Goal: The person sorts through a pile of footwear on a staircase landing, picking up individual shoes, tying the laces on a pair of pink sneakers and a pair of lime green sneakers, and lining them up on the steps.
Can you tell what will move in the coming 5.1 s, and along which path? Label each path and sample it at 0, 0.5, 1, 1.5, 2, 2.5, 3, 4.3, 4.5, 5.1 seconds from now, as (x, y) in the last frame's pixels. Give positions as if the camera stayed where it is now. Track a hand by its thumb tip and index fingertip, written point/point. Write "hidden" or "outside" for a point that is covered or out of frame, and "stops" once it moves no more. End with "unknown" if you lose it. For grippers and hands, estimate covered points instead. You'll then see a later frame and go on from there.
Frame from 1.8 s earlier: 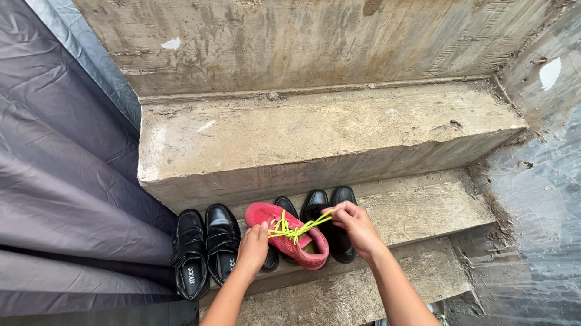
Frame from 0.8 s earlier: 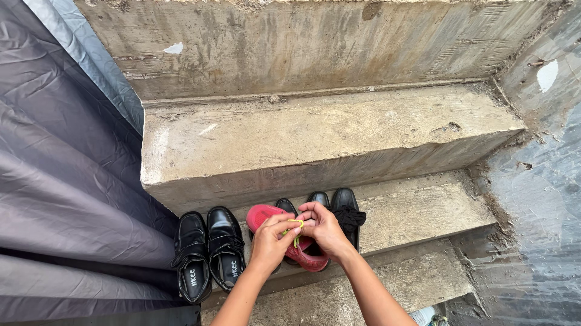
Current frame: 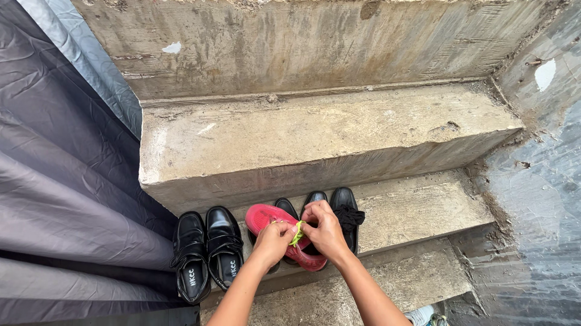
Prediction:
pink sneaker with yellow laces: (289, 237) (288, 239) (286, 239) (286, 238) (286, 241) (285, 241) (281, 234) (400, 225) (397, 225) (396, 220)
left hand: (296, 227)/(296, 230) (292, 222)/(298, 231) (273, 235)/(275, 230) (276, 246)/(274, 245) (283, 236)/(278, 236) (279, 243)/(275, 245) (280, 244)/(278, 247) (400, 261)/(389, 242) stops
right hand: (302, 225)/(305, 220) (298, 229)/(302, 225) (320, 229)/(325, 230) (317, 235)/(324, 234) (312, 234)/(314, 235) (314, 231)/(315, 235) (311, 242)/(316, 237) (437, 247)/(439, 244) (433, 245)/(434, 242) (430, 235)/(432, 234)

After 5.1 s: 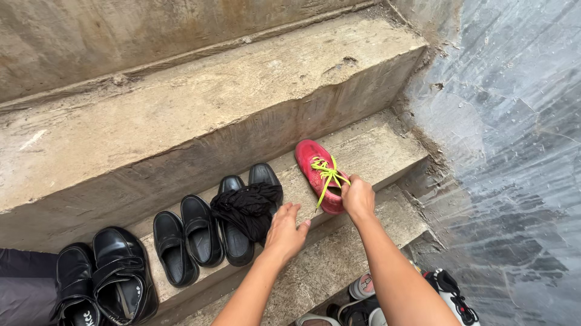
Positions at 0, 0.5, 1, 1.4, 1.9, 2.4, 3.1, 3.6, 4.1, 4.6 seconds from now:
left hand: (307, 221)/(297, 203) (309, 235)/(301, 214) (358, 305)/(353, 280) outside outside outside outside outside outside outside
right hand: (346, 184)/(349, 182) (338, 216)/(352, 211) (408, 306)/(416, 305) outside outside outside outside outside outside outside

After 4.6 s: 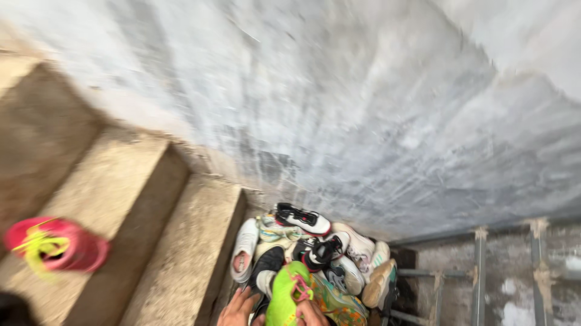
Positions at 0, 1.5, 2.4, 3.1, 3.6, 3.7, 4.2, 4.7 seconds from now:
lime green sneaker with pink laces: (290, 294) hidden outside outside outside outside outside hidden
left hand: (262, 316)/(257, 292) outside outside outside outside outside outside outside

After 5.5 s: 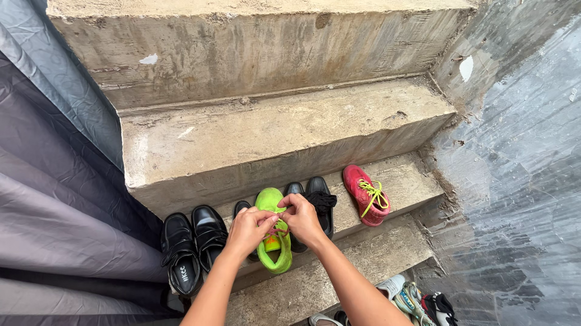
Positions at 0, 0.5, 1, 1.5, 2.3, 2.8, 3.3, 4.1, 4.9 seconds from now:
left hand: (277, 219)/(274, 216) (277, 220)/(272, 217) (276, 219)/(275, 218) (268, 211)/(273, 218) (244, 217)/(240, 220) (233, 237)/(230, 242) (266, 241)/(264, 235) (263, 227)/(254, 235) (277, 228)/(277, 223)
right hand: (282, 214)/(281, 206) (281, 211)/(283, 207) (284, 213)/(283, 211) (284, 224)/(276, 206) (298, 212)/(306, 219) (312, 226)/(321, 226) (288, 241)/(290, 237) (298, 230)/(299, 229) (282, 222)/(276, 219)

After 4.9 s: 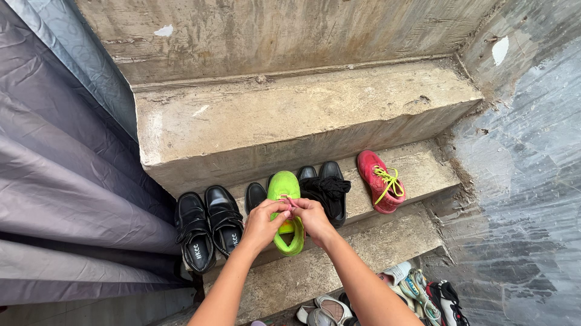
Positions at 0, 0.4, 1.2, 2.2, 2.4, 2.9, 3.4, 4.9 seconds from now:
left hand: (287, 214)/(287, 209) (289, 215)/(289, 208) (279, 204)/(273, 201) (281, 211)/(287, 218) (281, 210)/(287, 217) (280, 211)/(283, 216) (268, 207)/(269, 203) (263, 210)/(265, 213)
right hand: (291, 208)/(285, 204) (287, 214)/(285, 211) (289, 217)/(287, 210) (288, 219)/(293, 217) (289, 219)/(297, 218) (286, 216)/(290, 215) (285, 216)/(296, 216) (305, 211)/(309, 210)

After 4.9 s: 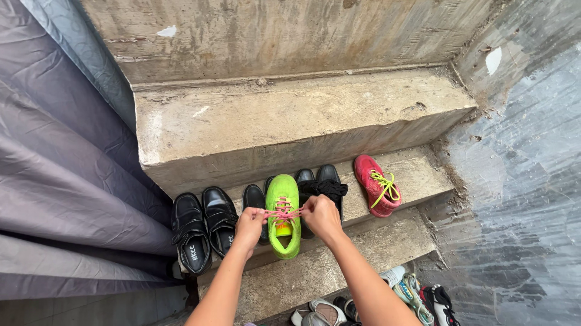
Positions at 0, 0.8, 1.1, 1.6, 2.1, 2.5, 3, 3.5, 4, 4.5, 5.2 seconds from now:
lime green sneaker with pink laces: (283, 216) (284, 217) (282, 217) (285, 217) (283, 216) (286, 216) (284, 215) (317, 198) (381, 194) (374, 198) (369, 196)
left hand: (263, 211)/(265, 213) (259, 209)/(262, 213) (250, 214)/(255, 216) (269, 210)/(269, 214) (254, 216)/(257, 221) (264, 216)/(268, 223) (275, 232)/(269, 228) (318, 223)/(312, 218) (384, 220)/(382, 210) (379, 226)/(377, 215) (370, 225)/(368, 214)
right hand: (305, 211)/(308, 210) (309, 207)/(310, 209) (310, 213)/(313, 215) (312, 205)/(312, 206) (316, 210)/(315, 212) (320, 214)/(318, 217) (299, 228)/(301, 225) (332, 222)/(335, 209) (399, 216)/(400, 204) (394, 214)/(394, 205) (383, 209)/(388, 205)

